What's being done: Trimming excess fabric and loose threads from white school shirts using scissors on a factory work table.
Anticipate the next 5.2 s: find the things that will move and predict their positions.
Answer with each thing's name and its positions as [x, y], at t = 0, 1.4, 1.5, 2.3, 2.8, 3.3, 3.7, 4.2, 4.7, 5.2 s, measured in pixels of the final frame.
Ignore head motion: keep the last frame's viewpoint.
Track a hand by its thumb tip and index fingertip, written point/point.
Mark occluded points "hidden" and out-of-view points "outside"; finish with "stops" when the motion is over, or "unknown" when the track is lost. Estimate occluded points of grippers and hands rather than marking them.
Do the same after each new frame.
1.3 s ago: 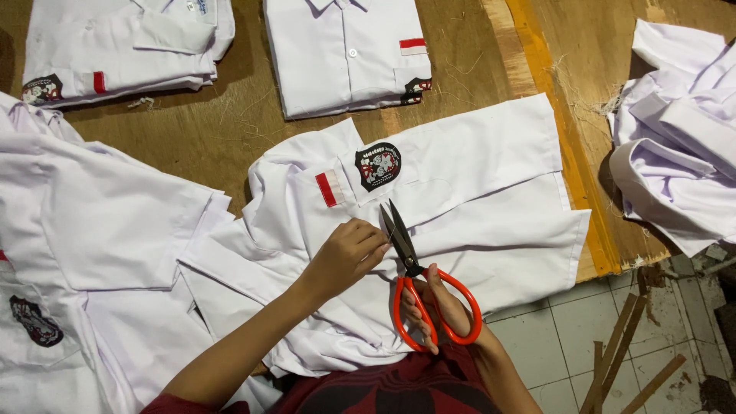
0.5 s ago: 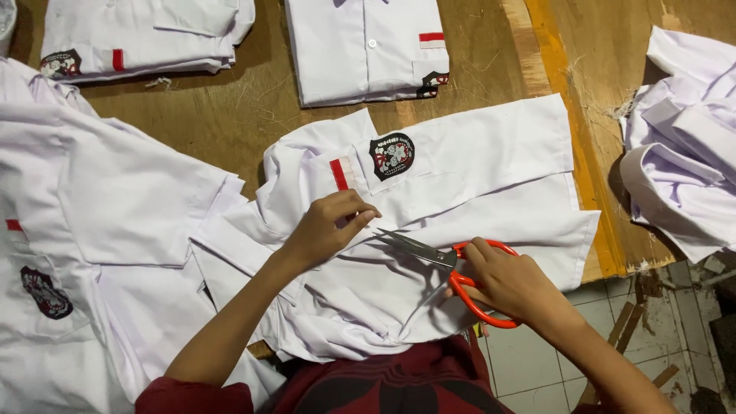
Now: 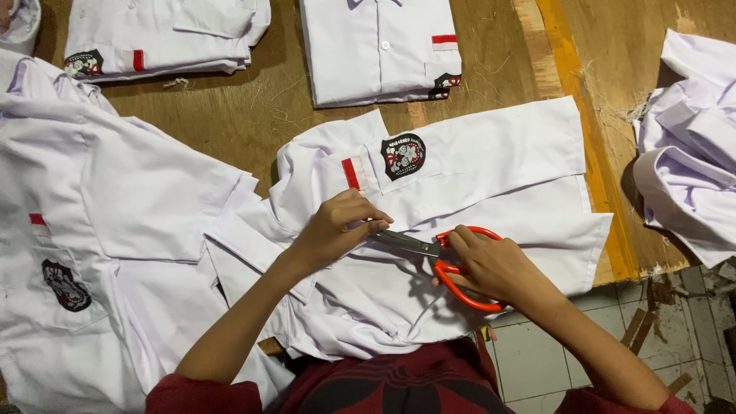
red-handled scissors: [438, 252] [463, 243] [467, 250] [427, 303] [427, 303] [412, 289] [405, 284] [406, 284] [429, 274] [412, 265]
left hand: [387, 226]/[389, 223] [330, 182]/[341, 151] [337, 194]/[344, 169] [358, 248]/[360, 254] [358, 242]/[358, 250] [358, 247]/[357, 256] [355, 249]/[357, 259] [354, 252]/[358, 261] [343, 233]/[348, 240] [349, 238]/[350, 234]
right hand: [444, 278]/[457, 248] [460, 265]/[474, 255] [460, 272]/[468, 267] [445, 287]/[439, 342] [443, 291]/[434, 344] [427, 277]/[415, 327] [423, 273]/[409, 323] [422, 274]/[412, 322] [422, 316]/[445, 270] [419, 318]/[430, 259]

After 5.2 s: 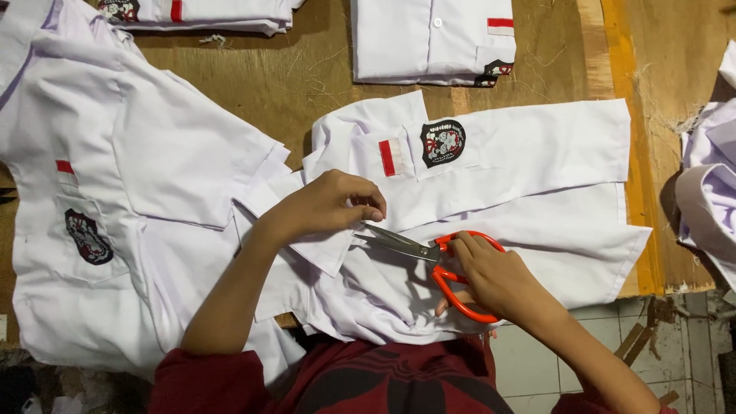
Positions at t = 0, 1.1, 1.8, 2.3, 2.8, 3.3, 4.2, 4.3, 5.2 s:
red-handled scissors: [436, 255] [414, 251] [469, 242] [507, 236] [564, 217] [591, 166] [625, 257] [637, 265] [604, 219]
white school shirt with crest: [431, 219] [431, 215] [431, 221] [431, 221] [427, 219] [431, 217] [438, 240] stops
left hand: [383, 220]/[384, 216] [383, 223]/[379, 224] [344, 139]/[341, 133] [277, 113]/[282, 89] [390, 213]/[382, 153] [418, 237]/[407, 211] [399, 264]/[386, 265] [412, 253]/[402, 251] [464, 321]/[472, 311]
right hand: [439, 309]/[455, 251] [423, 279]/[438, 252] [465, 267]/[483, 256] [498, 259]/[503, 261] [524, 224]/[538, 234] [549, 176]/[577, 187] [590, 256]/[603, 271] [596, 259]/[606, 275] [570, 220]/[566, 230]

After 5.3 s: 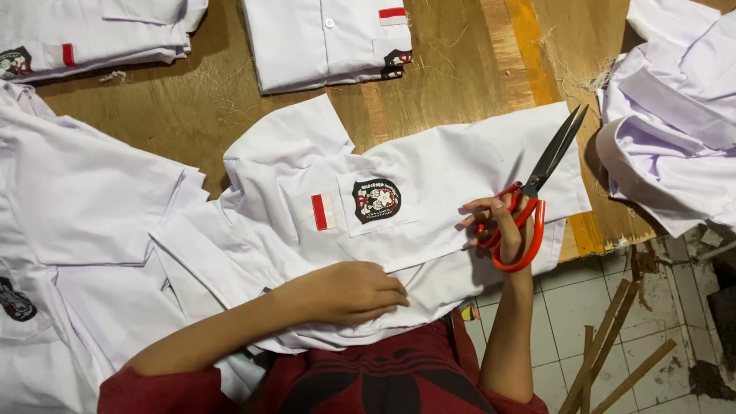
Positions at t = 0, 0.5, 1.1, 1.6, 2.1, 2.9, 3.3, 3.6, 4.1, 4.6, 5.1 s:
red-handled scissors: [529, 192] [482, 196] [446, 199] [434, 203] [430, 206] [473, 96] [448, 64] [443, 72] [466, 107] [471, 116] [471, 116]
left hand: [393, 306]/[400, 299] [290, 227]/[290, 211] [293, 219]/[290, 223] [342, 215]/[350, 191] [280, 139]/[261, 108] [263, 95]/[253, 63] [277, 117]/[303, 94] [289, 98]/[295, 91] [284, 92]/[279, 86] [275, 97]/[272, 98] [249, 84]/[254, 83]
right hand: [494, 199]/[496, 208] [460, 206]/[466, 214] [433, 219]/[448, 212] [434, 228]/[439, 209] [432, 231]/[438, 211] [458, 122]/[482, 108] [438, 88]/[460, 76] [435, 96]/[457, 85] [456, 133]/[479, 109] [323, 109]/[321, 79] [353, 95]/[353, 88]

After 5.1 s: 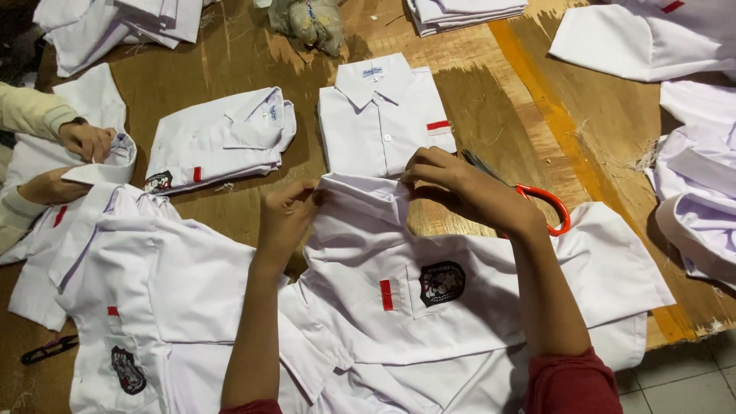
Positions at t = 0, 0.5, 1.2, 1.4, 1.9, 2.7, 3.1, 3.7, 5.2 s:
white school shirt with crest: [435, 324] [435, 330] [437, 337] [439, 336] [438, 340] [439, 345] [442, 346] [444, 340] [447, 344]
left hand: [326, 193]/[330, 192] [322, 190]/[330, 191] [316, 189]/[324, 191] [311, 193]/[322, 198] [312, 190]/[314, 198] [313, 193]/[313, 195] [318, 187]/[305, 167] [451, 221]/[445, 216] [425, 198]/[430, 223]
right hand: [409, 198]/[409, 194] [392, 234]/[401, 225] [394, 228]/[396, 226] [416, 208]/[426, 196] [445, 208]/[435, 193] [445, 193]/[433, 190] [442, 189]/[441, 188] [457, 199]/[456, 198] [489, 193]/[499, 178]

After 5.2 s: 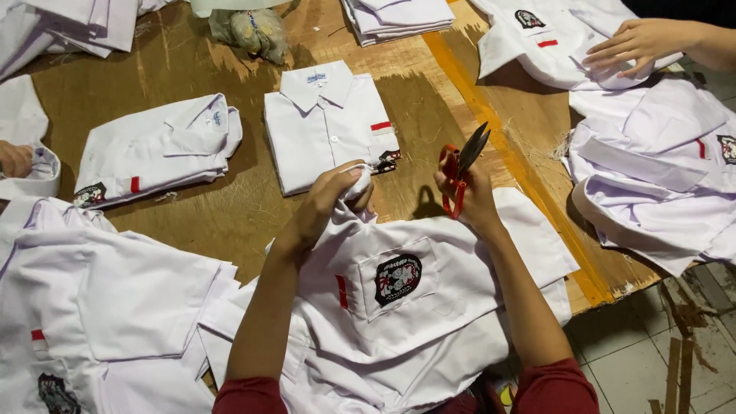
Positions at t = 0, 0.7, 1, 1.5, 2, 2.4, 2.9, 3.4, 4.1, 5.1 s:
red-handled scissors: [459, 174] [429, 210] [430, 211] [436, 210] [434, 211] [434, 212] [435, 212] [433, 214] [432, 218] [427, 225]
white school shirt with crest: [397, 316] [408, 311] [410, 308] [412, 308] [412, 309] [412, 308] [411, 309] [411, 308] [411, 304] [406, 304]
left hand: [364, 176]/[370, 200] [374, 197]/[379, 213] [374, 201]/[382, 211] [375, 198]/[383, 205] [378, 204]/[386, 209] [383, 199]/[381, 214] [373, 203]/[371, 216] [372, 200]/[373, 216] [378, 195]/[369, 212] [376, 198]/[368, 211]
right hand: [430, 179]/[438, 165] [412, 233]/[425, 204] [410, 236]/[430, 207] [413, 229]/[438, 207] [410, 235]/[436, 211] [411, 240]/[438, 211] [415, 248]/[439, 210] [416, 250]/[438, 212] [421, 258]/[432, 218] [429, 254]/[427, 230]

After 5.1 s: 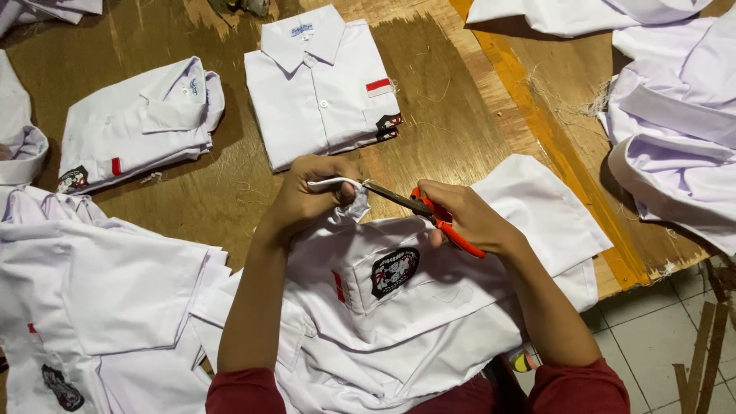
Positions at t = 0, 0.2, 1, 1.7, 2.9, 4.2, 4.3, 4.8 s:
red-handled scissors: [428, 213] [426, 213] [430, 220] [432, 220] [401, 198] stops
white school shirt with crest: [398, 313] [398, 314] [395, 317] [397, 319] [377, 316] [389, 276] [392, 276] [399, 267]
left hand: [361, 188]/[354, 203] [365, 186]/[357, 202] [368, 188]/[361, 204] [366, 190]/[362, 205] [307, 158]/[314, 159] [385, 182]/[389, 159] [399, 216]/[398, 180] [336, 267]/[337, 233]
right hand: [430, 246]/[430, 214] [432, 244]/[432, 214] [444, 243]/[417, 213] [439, 242]/[429, 219] [406, 195]/[392, 174] [440, 206]/[427, 182] [416, 231]/[402, 202] [573, 184]/[571, 174]

